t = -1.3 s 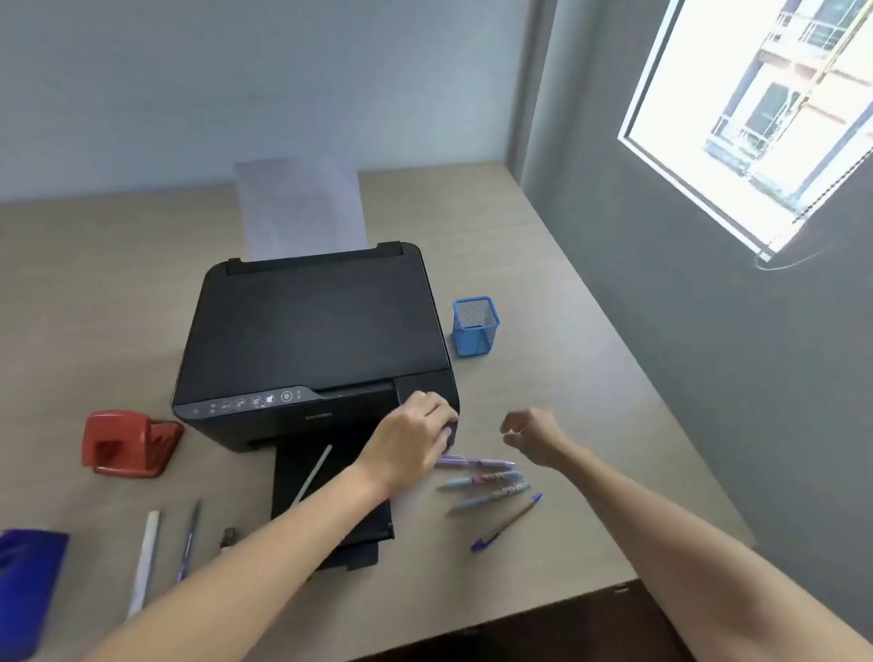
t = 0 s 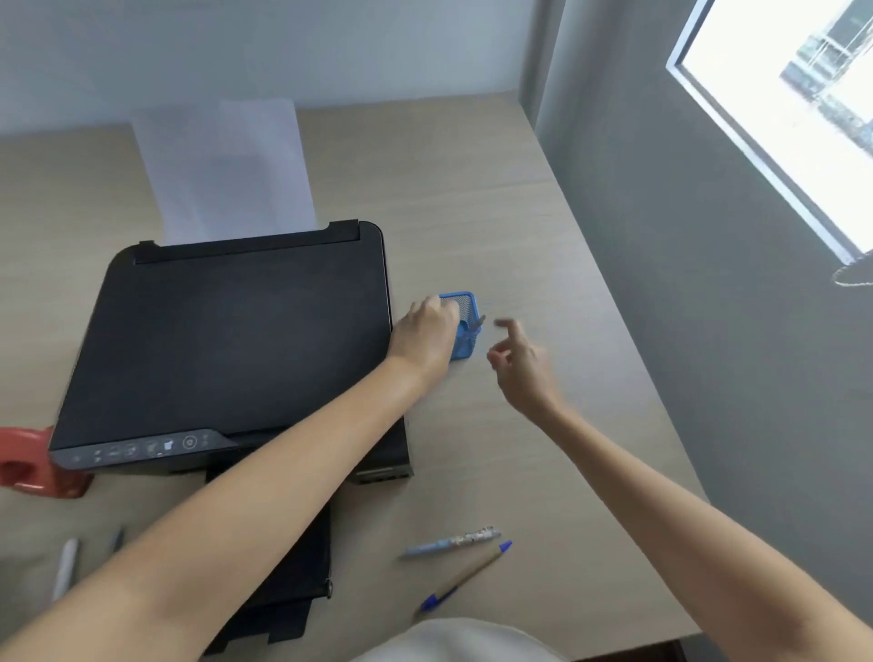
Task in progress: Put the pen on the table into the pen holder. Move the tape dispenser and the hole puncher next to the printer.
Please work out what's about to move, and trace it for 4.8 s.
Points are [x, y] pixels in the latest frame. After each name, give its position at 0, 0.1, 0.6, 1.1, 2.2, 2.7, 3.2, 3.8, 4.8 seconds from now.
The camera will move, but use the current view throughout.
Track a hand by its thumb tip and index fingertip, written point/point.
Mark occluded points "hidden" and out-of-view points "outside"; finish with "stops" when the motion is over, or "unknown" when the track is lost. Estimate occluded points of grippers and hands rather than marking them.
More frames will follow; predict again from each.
light blue patterned pen: [452, 542] [452, 542] [470, 485] [495, 311] hidden hidden hidden hidden hidden
tan pen with blue cap: [465, 576] [465, 576] [472, 572] [447, 310] hidden hidden hidden hidden hidden
green and pink pen: [240, 515] [240, 515] [240, 515] hidden [237, 504] [256, 521] [390, 306] [425, 301] hidden
dark blue pen: hidden hidden [252, 549] [252, 549] [252, 549] [265, 521] [396, 313] [428, 310] hidden
striped pen with blue cap: hidden hidden [267, 549] [267, 549] [267, 549] [286, 561] [468, 310] [454, 320] hidden
left hand: [435, 335]/[442, 323] [444, 386]/[455, 380] [440, 589]/[426, 574] [418, 322]/[420, 319] [214, 528]/[212, 522] [226, 562]/[235, 539] [367, 316]/[370, 333] [411, 281]/[393, 288] [57, 613]/[53, 597]
right hand: [497, 356]/[491, 333] [484, 433]/[480, 423] [509, 480]/[511, 483] [538, 311]/[523, 309] [328, 513]/[297, 501] [357, 526]/[337, 526] [513, 321]/[507, 328] [481, 289]/[480, 290] [116, 555]/[131, 559]

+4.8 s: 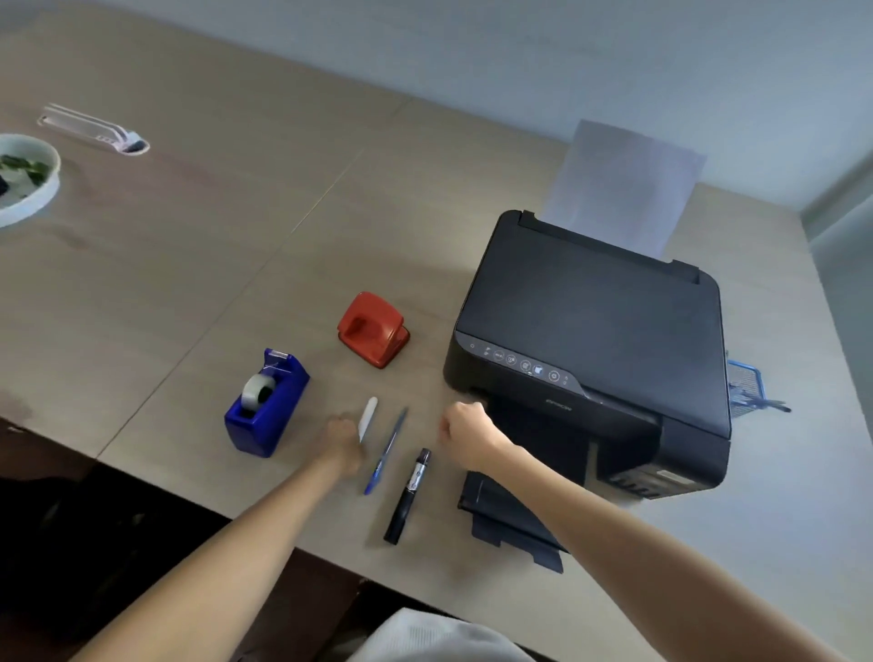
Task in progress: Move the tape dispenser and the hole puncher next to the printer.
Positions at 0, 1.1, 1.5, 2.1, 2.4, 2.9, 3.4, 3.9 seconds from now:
white pen: [364, 423] [453, 324] [762, 328] hidden hidden hidden hidden hidden
clear blue ballpoint pen: [386, 450] [476, 332] hidden hidden hidden hidden hidden hidden
black marker: [408, 496] [713, 370] [866, 379] [749, 391] [756, 383] stops
blue tape dispenser: [266, 403] [266, 403] [266, 403] [266, 403] [266, 403] [266, 403] [280, 398] [280, 391]
left hand: [358, 444]/[349, 431] [447, 347]/[441, 344] [761, 321]/[736, 333] [726, 377]/[724, 368] [766, 375]/[752, 354] [617, 270]/[614, 269] [283, 409]/[259, 388] [281, 391]/[265, 392]
right hand: [450, 428]/[449, 437] [788, 366]/[769, 380] outside [774, 391]/[766, 392] [799, 373]/[790, 367] [710, 256]/[691, 269] [387, 308]/[397, 308] [377, 312]/[381, 313]

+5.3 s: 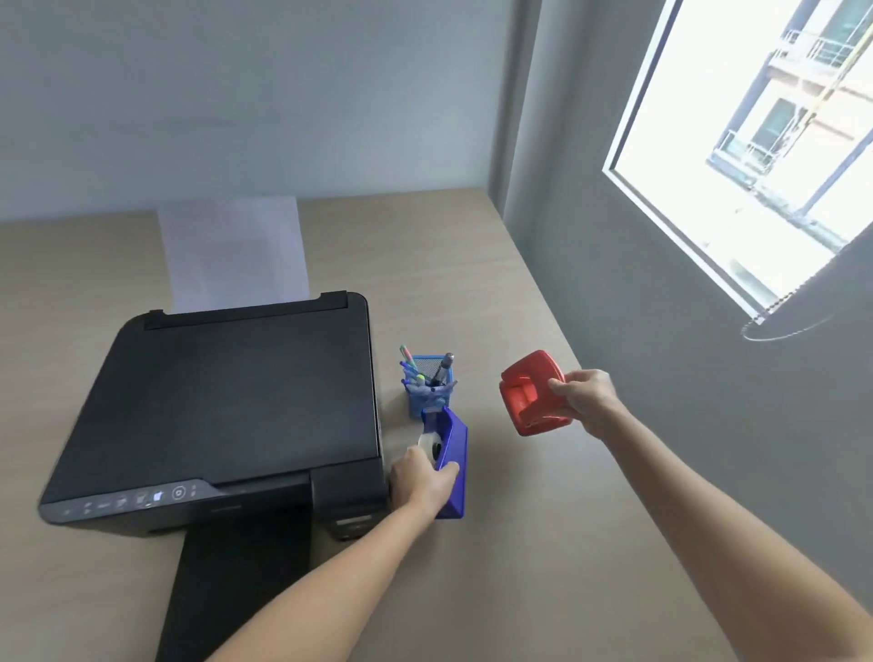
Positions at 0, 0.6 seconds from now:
blue tape dispenser: [443, 461] [442, 405]
red hole puncher: [535, 393] [487, 394]
left hand: [456, 465]/[435, 468] [460, 439]/[433, 431]
right hand: [546, 387]/[553, 389] [501, 393]/[503, 394]

